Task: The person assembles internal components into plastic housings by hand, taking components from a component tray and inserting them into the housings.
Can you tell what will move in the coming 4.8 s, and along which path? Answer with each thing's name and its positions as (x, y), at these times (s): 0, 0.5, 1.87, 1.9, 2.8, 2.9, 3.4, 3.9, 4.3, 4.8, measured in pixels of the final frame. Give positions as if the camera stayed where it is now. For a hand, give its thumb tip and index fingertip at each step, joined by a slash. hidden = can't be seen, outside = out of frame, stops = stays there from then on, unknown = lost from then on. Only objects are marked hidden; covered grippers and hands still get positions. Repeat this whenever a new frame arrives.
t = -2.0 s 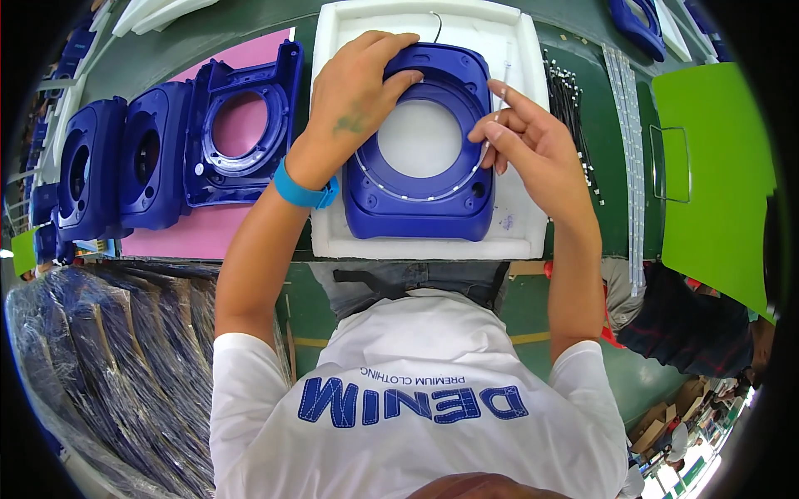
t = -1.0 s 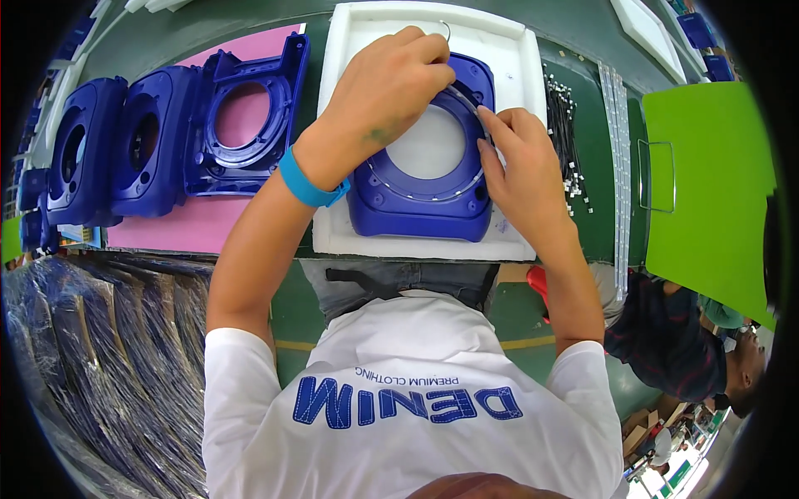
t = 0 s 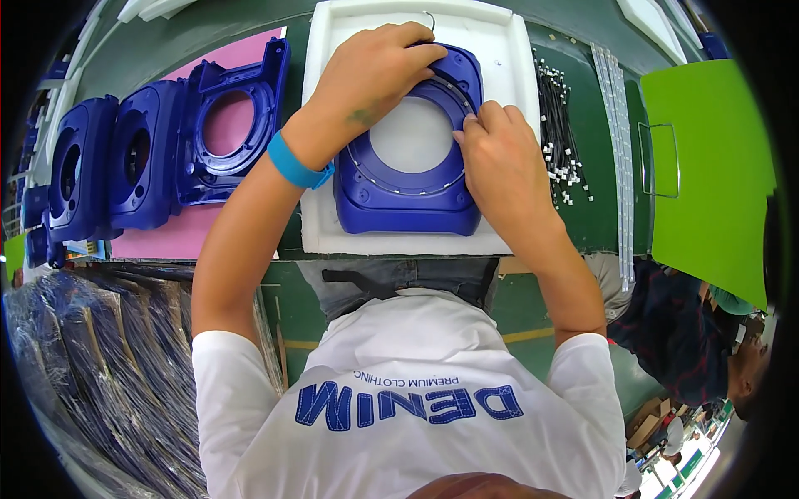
blue plastic speaker housing: (231, 126) (231, 126) (401, 114) (412, 120) (415, 128) stops
flexible white LED strip: hidden hidden hidden hidden hidden hidden hidden (622, 164) (620, 165) (248, 218)
black cable with white connectors: hidden hidden hidden hidden (570, 124) (578, 120) (580, 185) (580, 186) (586, 186) (445, 150)
left hand: (424, 73)/(444, 51) (405, 98)/(410, 55) (334, 181)/(316, 118) (361, 182)/(329, 121) unknown
right hand: (472, 143)/(472, 134) (456, 157)/(470, 127) (459, 121)/(484, 73) (465, 127)/(493, 85) (570, 129)/(573, 135) (576, 128)/(581, 132) (606, 141)/(615, 146) (611, 148)/(617, 151) (612, 151)/(613, 153) (440, 169)/(435, 178)

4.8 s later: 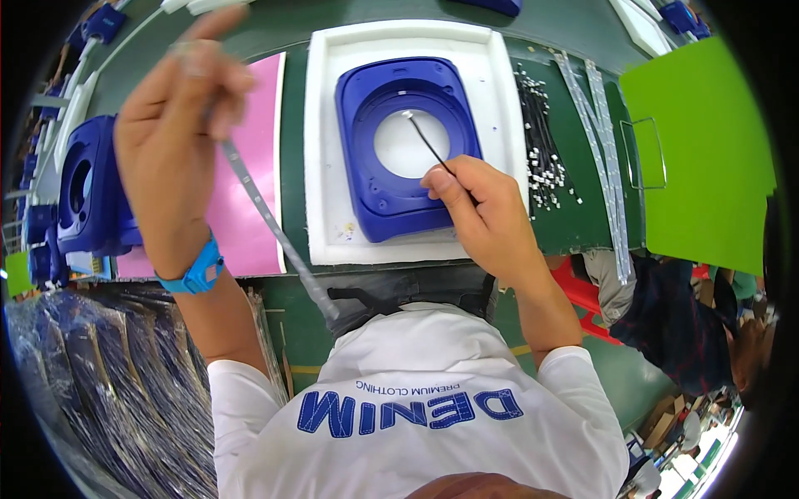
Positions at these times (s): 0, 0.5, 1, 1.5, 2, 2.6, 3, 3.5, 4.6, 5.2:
flexible white LED strip: (267, 216) (374, 147) (377, 160) (388, 151) (391, 153) (326, 110) (262, 281) (280, 255) (385, 106) (298, 248)
black cable with white connectors: (439, 160) (421, 155) (409, 164) (405, 164) (403, 160) (378, 142) (426, 128) (426, 124) (413, 45) (426, 44)
left hand: (196, 60)/(234, 24) (396, 152)/(406, 140) (396, 169)/(408, 153) (387, 162)/(405, 143) (386, 162)/(397, 143) (328, 127)/(328, 92) (399, 178)/(403, 168) (401, 175)/(401, 168) (386, 128)/(390, 104) (376, 105)/(386, 96)
right hand: (436, 177)/(432, 186) (419, 168)/(417, 164) (415, 172)/(414, 165) (405, 166)/(398, 166) (404, 162)/(395, 159) (422, 180)/(416, 164) (422, 94)/(414, 89) (425, 87)/(417, 82) (409, 11)/(405, 19) (305, 323)/(280, 312)

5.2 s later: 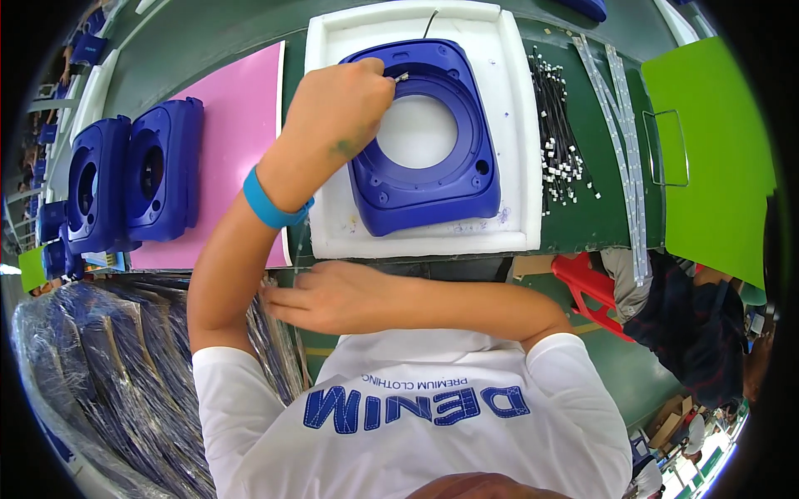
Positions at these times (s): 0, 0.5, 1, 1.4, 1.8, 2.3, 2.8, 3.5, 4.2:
flexible white LED strip: (300, 243) (394, 225) (436, 175) (420, 189) stops
left hand: (376, 92)/(388, 82) (400, 92)/(404, 79) (388, 81)/(395, 74) (388, 75)/(405, 44) (410, 74)/(412, 39) (401, 189)/(386, 181) (435, 84)/(452, 69) (430, 92)/(441, 79) (429, 71)/(444, 45)
right hand: (310, 316)/(284, 307) (458, 260)/(431, 226) (540, 123)/(532, 94) (506, 113)/(499, 86) (494, 105)/(497, 75) (473, 122)/(464, 86) (480, 123)/(469, 88) (481, 130)/(481, 120) (481, 130)/(482, 125)

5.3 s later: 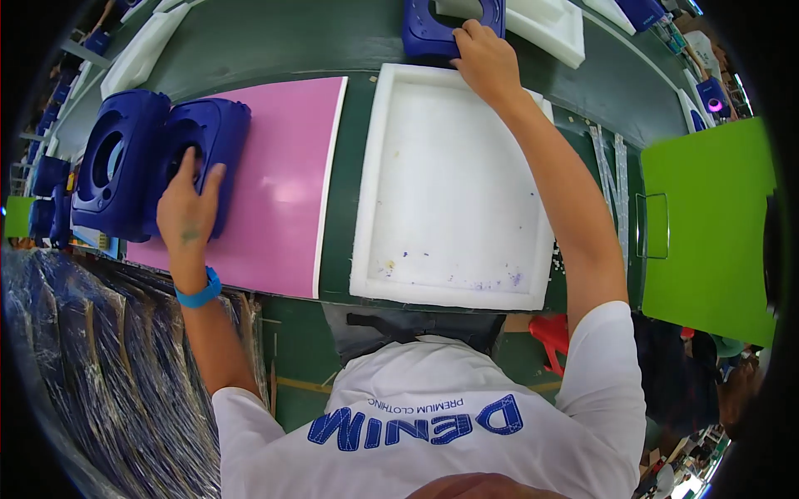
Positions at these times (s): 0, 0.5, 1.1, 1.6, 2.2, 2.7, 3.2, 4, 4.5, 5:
blue plastic speaker housing: (453, 17) (529, 17) stops
blue plastic speaker housing: (200, 166) (212, 161) (472, 201) (508, 237) (446, 189) (439, 196) (441, 210) (445, 201) (444, 202) (441, 210)
flexible white LED strip: hidden hidden hidden hidden hidden hidden hidden (611, 206) (615, 217) (535, 254)
black cable with white connectors: hidden hidden hidden hidden hidden (570, 200) (565, 214) hidden hidden (580, 252)
left hand: (218, 168)/(194, 153) (248, 214)/(212, 160) (429, 248)/(462, 228) (412, 300)/(482, 270) (448, 277)/(476, 223) (446, 290)/(466, 238) (455, 301)/(464, 258) (457, 298)/(468, 253) (456, 297)/(468, 252) (465, 203)/(468, 149)
right hand: (456, 61)/(456, 36) (470, 88)/(474, 63) (565, 215)/(538, 187) (590, 175)/(559, 154) (580, 203)/(588, 198) (570, 199)/(575, 205) (569, 214)/(573, 219) (614, 202)/(621, 203) (617, 213)/(622, 217) (567, 242)/(573, 242)

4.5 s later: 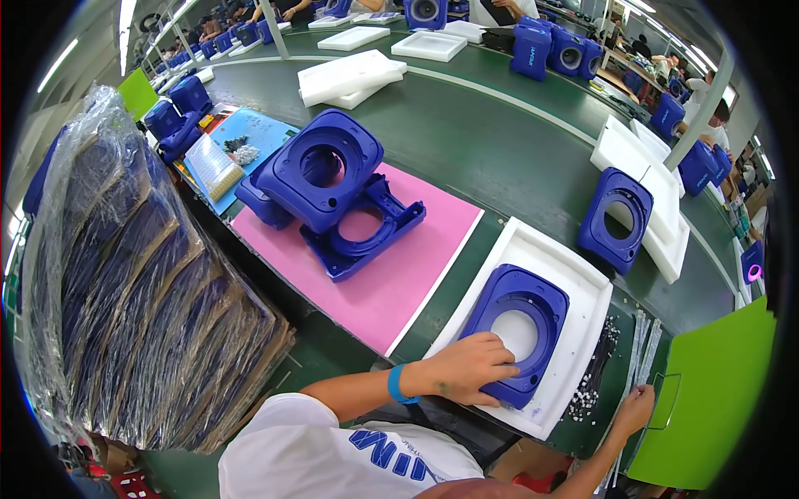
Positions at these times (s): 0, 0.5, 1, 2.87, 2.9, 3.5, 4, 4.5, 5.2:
flexible white LED strip: (634, 392) (563, 393) (461, 325) (542, 342) (542, 342) (542, 338) (535, 342) (471, 321) (397, 345)
black cable with white connectors: hidden (596, 399) (556, 367) (551, 346) (550, 346) (537, 386) (541, 347) (535, 315) (528, 328)
left hand: (492, 405)/(519, 373) (540, 331)/(554, 299) (544, 280)/(554, 284) (539, 345)/(553, 338) (540, 347)/(555, 340) (535, 344)/(549, 338) (527, 349)/(545, 344) (501, 324)/(515, 317) (497, 346)/(506, 339)
right hand: (638, 389)/(641, 393) (589, 390)/(594, 391) (563, 360)/(551, 375) (547, 353)/(543, 350) (547, 353)/(543, 349) (543, 345)/(539, 344) (538, 347)/(533, 348) (537, 315)/(538, 311) (539, 304)/(539, 299)

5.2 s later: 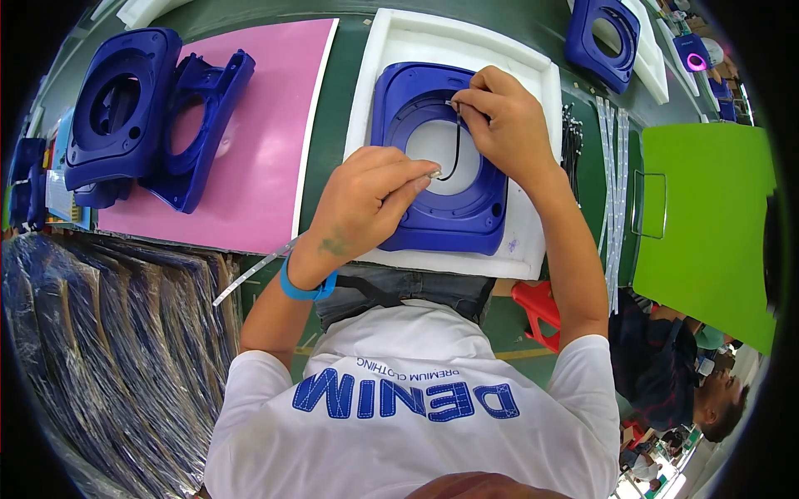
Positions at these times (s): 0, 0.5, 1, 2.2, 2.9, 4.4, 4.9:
flexible white LED strip: (287, 248) (288, 246) (266, 283) (265, 284) (270, 275) (297, 232) (394, 265)
black cable with white connectors: (458, 143) (453, 148) (466, 149) (455, 146) (451, 138) (477, 54) (477, 54)
left hand: (423, 183)/(432, 169) (426, 184)/(433, 171) (418, 170)/(428, 157) (409, 168)/(419, 155) (409, 168)/(417, 155) (426, 98)/(430, 98) (425, 90)/(437, 90)
right hand: (462, 106)/(459, 99) (458, 112)/(455, 106) (460, 117)/(453, 101) (469, 119)/(455, 106) (457, 121)/(456, 114) (320, 301)/(286, 286) (471, 308)/(459, 298)

